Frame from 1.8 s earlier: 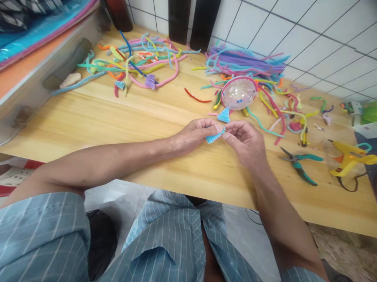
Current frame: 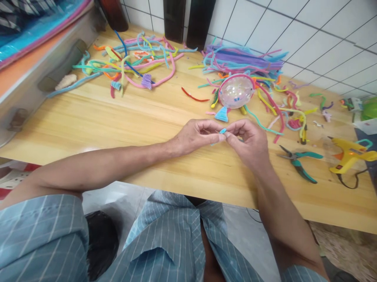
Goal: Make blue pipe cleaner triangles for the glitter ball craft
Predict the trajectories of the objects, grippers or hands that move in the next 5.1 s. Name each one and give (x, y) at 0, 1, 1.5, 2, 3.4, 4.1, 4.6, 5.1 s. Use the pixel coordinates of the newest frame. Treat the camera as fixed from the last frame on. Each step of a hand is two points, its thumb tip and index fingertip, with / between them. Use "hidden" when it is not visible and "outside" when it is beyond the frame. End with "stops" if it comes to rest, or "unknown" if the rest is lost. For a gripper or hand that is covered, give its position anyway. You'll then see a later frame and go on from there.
blue pipe cleaner triangle: (222, 132) (215, 142) (214, 143) (217, 139) (222, 142) (222, 140) (224, 139) (218, 141)
light blue pipe cleaner length: hidden hidden hidden (242, 127) (225, 106) (217, 104) (209, 114) (208, 101)
left hand: (231, 138)/(225, 136) (227, 132)/(218, 138) (224, 133)/(216, 140) (228, 130)/(219, 134) (234, 142)/(226, 128) (233, 135)/(219, 132) (232, 135)/(226, 134) (231, 133)/(226, 132)
right hand: (219, 133)/(226, 133) (220, 132)/(225, 137) (222, 132)/(225, 138) (232, 128)/(237, 123) (229, 137)/(225, 138) (229, 134)/(227, 137) (230, 130)/(231, 133) (223, 131)/(225, 135)

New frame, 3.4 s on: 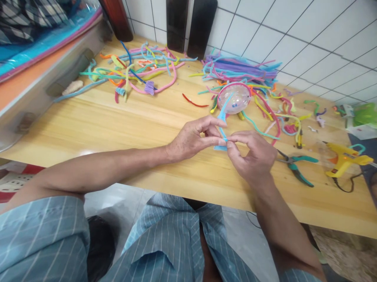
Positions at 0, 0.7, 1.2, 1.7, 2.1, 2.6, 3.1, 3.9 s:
blue pipe cleaner triangle: (221, 146) (221, 144) (223, 143) (218, 145) (214, 147) (213, 156) (214, 143) (210, 138)
light blue pipe cleaner length: (224, 112) (216, 110) (209, 119) (207, 108) (200, 112) (203, 113) (278, 140) (215, 168)
left hand: (232, 146)/(225, 133) (231, 140)/(218, 137) (231, 139)/(225, 139) (230, 137)/(224, 137) (227, 137)/(219, 140) (222, 146)/(211, 152) (226, 134)/(217, 135) (224, 127)/(214, 130)
right hand: (228, 141)/(224, 142) (227, 138)/(225, 141) (229, 134)/(229, 137) (222, 135)/(224, 139) (223, 136)/(224, 138) (218, 139)/(218, 140) (228, 138)/(223, 137) (214, 141)/(221, 131)

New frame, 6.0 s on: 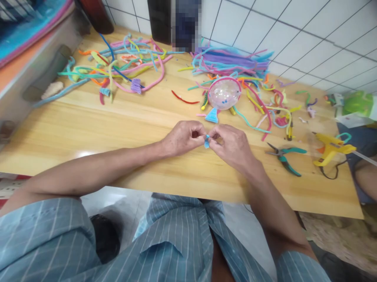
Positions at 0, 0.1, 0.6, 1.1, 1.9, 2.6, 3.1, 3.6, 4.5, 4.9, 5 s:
blue pipe cleaner triangle: (207, 142) (207, 141) (212, 137) (213, 143) (196, 139) (211, 145) (211, 150) (213, 151) (213, 154) stops
teal-handled pliers: (283, 155) (283, 155) (283, 155) (282, 154) (316, 160) (241, 151) (234, 150) (233, 151) (227, 149) stops
light blue pipe cleaner length: hidden hidden hidden (231, 165) (237, 125) (271, 129) (220, 110) (247, 158) (263, 142) (269, 154) (270, 155)
left hand: (205, 138)/(202, 142) (206, 137)/(202, 141) (202, 134)/(199, 138) (206, 138)/(202, 138) (199, 127)/(196, 129) (210, 137)/(205, 131) (213, 141)/(208, 138) (216, 153)/(214, 145) (219, 153)/(217, 145) (220, 156)/(217, 146) (220, 156)/(216, 148)
right hand: (211, 139)/(209, 140) (212, 138)/(210, 138) (213, 144)/(209, 147) (277, 161)/(289, 145) (322, 163)/(296, 154) (238, 155)/(240, 139) (236, 156)/(237, 139) (233, 155)/(236, 140) (225, 151)/(229, 136) (225, 149)/(228, 139) (225, 149)/(228, 142)

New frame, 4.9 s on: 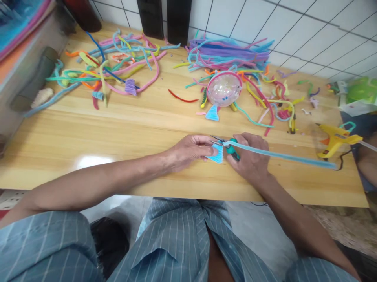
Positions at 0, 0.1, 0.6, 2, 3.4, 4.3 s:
blue pipe cleaner triangle: (217, 154) (217, 154) (217, 157) (211, 142) (213, 138) (209, 139)
teal-handled pliers: (230, 146) (231, 147) (230, 148) (279, 157) stops
light blue pipe cleaner length: (279, 156) (281, 156) (275, 166) (234, 132) (268, 125) (268, 125)
left hand: (224, 157)/(220, 146) (224, 157)/(219, 148) (222, 159)/(219, 151) (216, 143)/(208, 138) (213, 128)/(199, 136) (213, 132)/(205, 123)
right hand: (227, 148)/(230, 137) (228, 147)/(231, 139) (226, 149)/(228, 141) (240, 133)/(237, 132) (216, 131)/(213, 135) (209, 136)/(211, 133)

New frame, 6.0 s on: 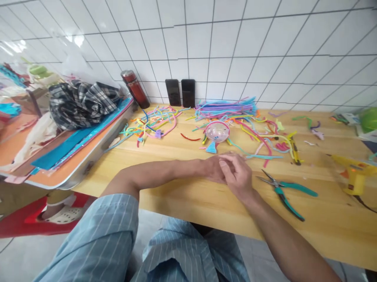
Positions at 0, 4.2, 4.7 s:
left hand: (233, 178)/(236, 177) (219, 182)/(216, 180) (223, 179)/(220, 178)
right hand: (221, 160)/(217, 158) (186, 194)/(187, 190) (178, 209)/(183, 207)

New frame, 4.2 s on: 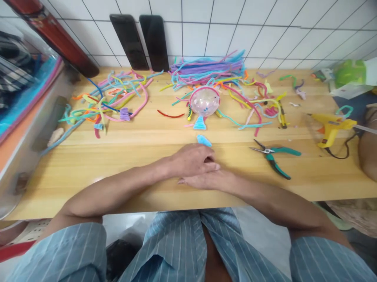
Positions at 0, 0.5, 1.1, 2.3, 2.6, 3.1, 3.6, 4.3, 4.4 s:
left hand: (214, 162)/(210, 160) (217, 157)/(213, 156) (214, 150)/(209, 152) (165, 118)/(165, 123) (158, 115)/(157, 111) (163, 120)/(164, 114) (193, 127)/(194, 123) (183, 118)/(185, 117) (184, 119)/(184, 116)
right hand: (179, 180)/(179, 175) (173, 202)/(178, 198) (173, 203)/(179, 199) (180, 190)/(181, 192) (182, 185)/(181, 187) (192, 159)/(185, 156) (197, 111)/(210, 85) (201, 113)/(212, 87) (201, 112)/(214, 87)

